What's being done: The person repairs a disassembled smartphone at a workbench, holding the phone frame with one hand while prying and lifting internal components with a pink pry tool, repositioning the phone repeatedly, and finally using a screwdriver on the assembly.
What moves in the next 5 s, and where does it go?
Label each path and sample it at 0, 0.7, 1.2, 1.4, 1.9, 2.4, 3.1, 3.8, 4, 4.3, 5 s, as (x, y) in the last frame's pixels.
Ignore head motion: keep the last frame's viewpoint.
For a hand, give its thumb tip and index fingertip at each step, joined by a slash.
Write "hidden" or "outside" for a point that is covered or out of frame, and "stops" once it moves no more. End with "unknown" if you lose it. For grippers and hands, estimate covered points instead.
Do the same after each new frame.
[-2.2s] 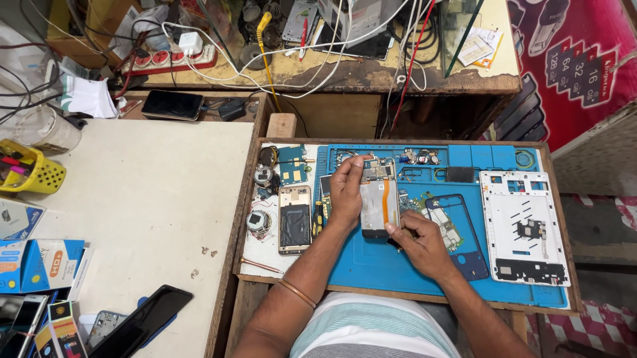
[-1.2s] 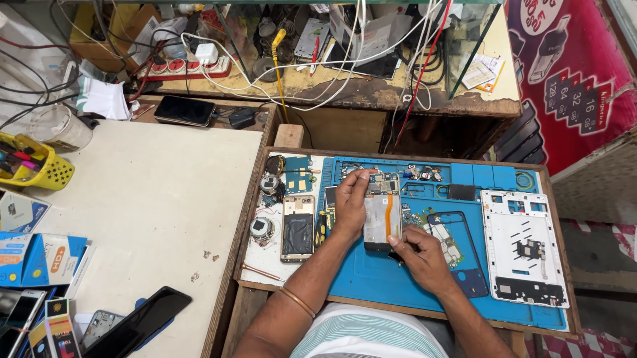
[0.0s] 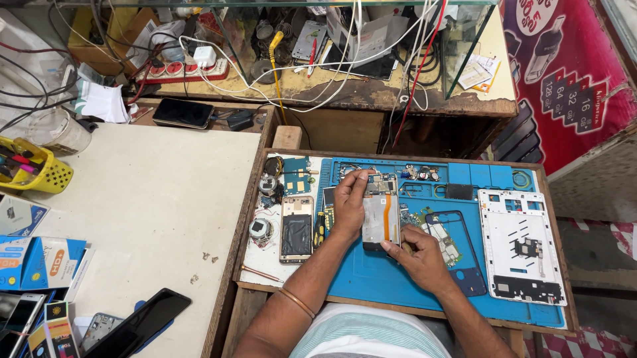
right hand: (384, 247)/(386, 245) (385, 246)/(385, 244) (385, 246)/(385, 245) (385, 245)/(383, 242) (385, 246)/(384, 241) (386, 246)/(383, 241) (387, 244)/(384, 242) (386, 244)/(383, 240) (386, 244)/(383, 240) (386, 244)/(383, 240) (398, 235)/(398, 245)

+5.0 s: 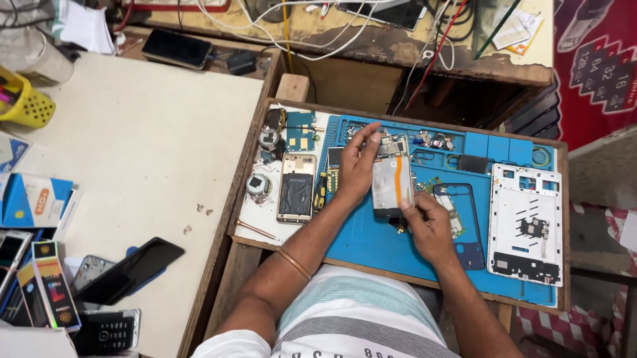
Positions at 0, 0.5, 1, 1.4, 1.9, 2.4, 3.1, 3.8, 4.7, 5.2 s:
opened smartphone frame with orange ribbon cable: (391, 176) (409, 170) (405, 166) (396, 161) (402, 163) (398, 164) (395, 170) (389, 172) (374, 186) (376, 185)
thin pink-handled pry tool: (406, 225) (428, 220) (420, 221) (409, 218) (410, 223) (403, 227) (399, 228) (400, 228) hidden hidden
left hand: (376, 137)/(381, 126) (396, 104)/(394, 101) (407, 119)/(396, 121) (388, 101)/(389, 94) (387, 143)/(402, 144) (378, 141)/(399, 144) (370, 162)/(393, 162) (367, 155)/(378, 154) (354, 148)/(366, 153) (354, 148)/(365, 152)
right hand: (402, 203)/(400, 212) (431, 190)/(417, 202) (426, 191)/(410, 197) (415, 188)/(398, 195) (411, 197)/(403, 207) (406, 198)/(397, 207) (400, 199)/(387, 193) (401, 197)/(393, 207) (386, 207)/(393, 222) (391, 204)/(390, 221)

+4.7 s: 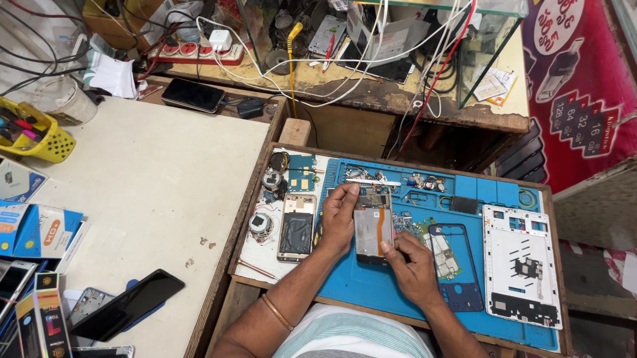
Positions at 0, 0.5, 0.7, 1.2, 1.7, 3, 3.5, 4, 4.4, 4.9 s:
left hand: (355, 188)/(365, 193) (354, 188)/(365, 193) (354, 188)/(365, 193) (354, 188)/(363, 194) (353, 188)/(359, 197) (353, 188)/(367, 195) (360, 192)/(376, 196) (355, 190)/(398, 200) (350, 189)/(394, 202) (351, 191)/(392, 204)
right hand: (385, 246)/(392, 261) (390, 242)/(389, 259) (391, 242)/(388, 258) (386, 245)/(387, 261) (382, 247)/(381, 259) (387, 242)/(381, 256) (391, 239)/(380, 246) (387, 242)/(380, 254) (386, 242)/(382, 255) (383, 245)/(385, 259)

